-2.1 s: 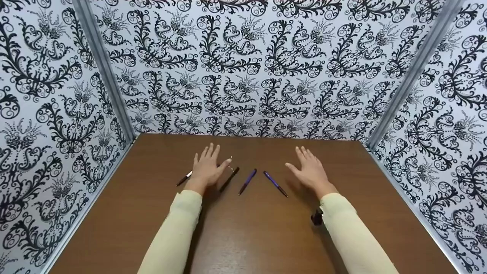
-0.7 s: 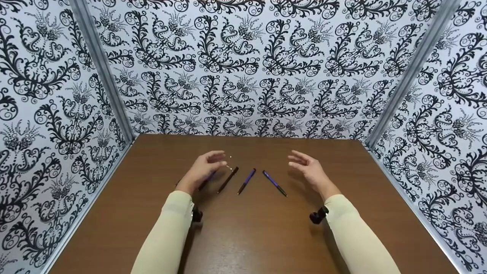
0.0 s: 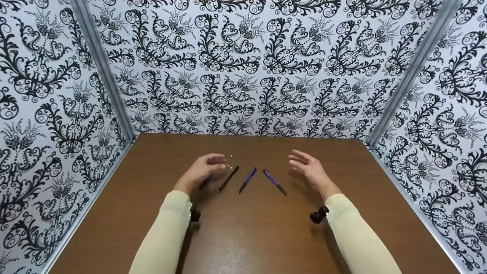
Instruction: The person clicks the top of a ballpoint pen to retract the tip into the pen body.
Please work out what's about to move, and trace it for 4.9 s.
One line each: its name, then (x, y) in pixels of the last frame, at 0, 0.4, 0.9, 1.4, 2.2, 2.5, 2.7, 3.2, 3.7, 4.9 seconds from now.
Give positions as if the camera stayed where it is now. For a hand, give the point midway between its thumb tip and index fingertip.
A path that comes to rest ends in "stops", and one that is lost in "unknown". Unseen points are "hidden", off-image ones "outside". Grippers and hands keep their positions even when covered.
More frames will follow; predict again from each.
left hand: (226, 163) (224, 165) (219, 165) (212, 166) (203, 166) (199, 166) (196, 167) (193, 166) (190, 167) (185, 168)
right hand: (293, 158) (291, 159) (285, 159) (279, 161) (265, 161) (259, 161) (257, 160) (253, 160) (248, 162) (238, 162)

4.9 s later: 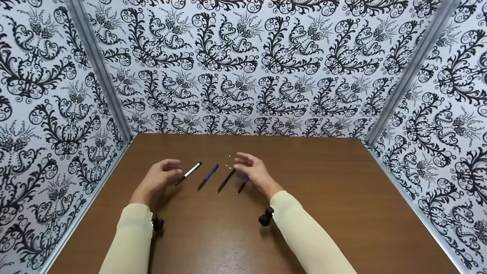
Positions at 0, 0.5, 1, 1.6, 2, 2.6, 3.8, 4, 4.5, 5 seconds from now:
white and black ballpoint pen: (189, 173) (189, 173) (189, 173) (189, 173) (188, 173) (188, 173) (193, 167) (196, 165) (202, 162) (204, 162)
left hand: (183, 169) (182, 170) (182, 171) (184, 176) (186, 179) (186, 180) (190, 175) (192, 174) (197, 173) (199, 173)
right hand: (237, 162) (229, 162) (224, 163) (221, 165) (220, 166) (221, 166) (212, 161) (211, 160) (209, 156) (211, 154)

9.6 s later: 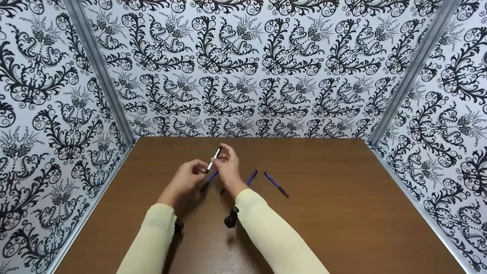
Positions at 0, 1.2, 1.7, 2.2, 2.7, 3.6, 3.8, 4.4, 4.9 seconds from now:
white and black ballpoint pen: (212, 161) (203, 162) (198, 168) (196, 170) (193, 174) (191, 176) (192, 176) (191, 177) (199, 169)
left hand: (207, 174) (199, 175) (193, 179) (191, 180) (189, 182) (188, 184) (187, 183) (187, 183) (190, 178)
right hand: (217, 154) (219, 158) (220, 159) (222, 159) (222, 159) (223, 160) stops

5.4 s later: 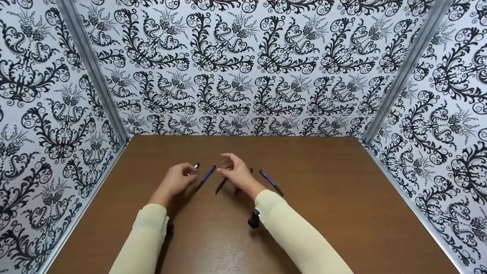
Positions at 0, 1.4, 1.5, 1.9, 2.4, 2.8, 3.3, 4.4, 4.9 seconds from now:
blue ballpoint pen: (205, 178) (206, 177) (206, 177) (205, 177) (206, 173) (210, 169) (212, 166) stops
left hand: (197, 176) (206, 184) (205, 185) (203, 184) (204, 180) (208, 177) (209, 174) stops
right hand: (220, 164) (216, 167) (216, 167) (217, 167) (219, 165) (222, 159) stops

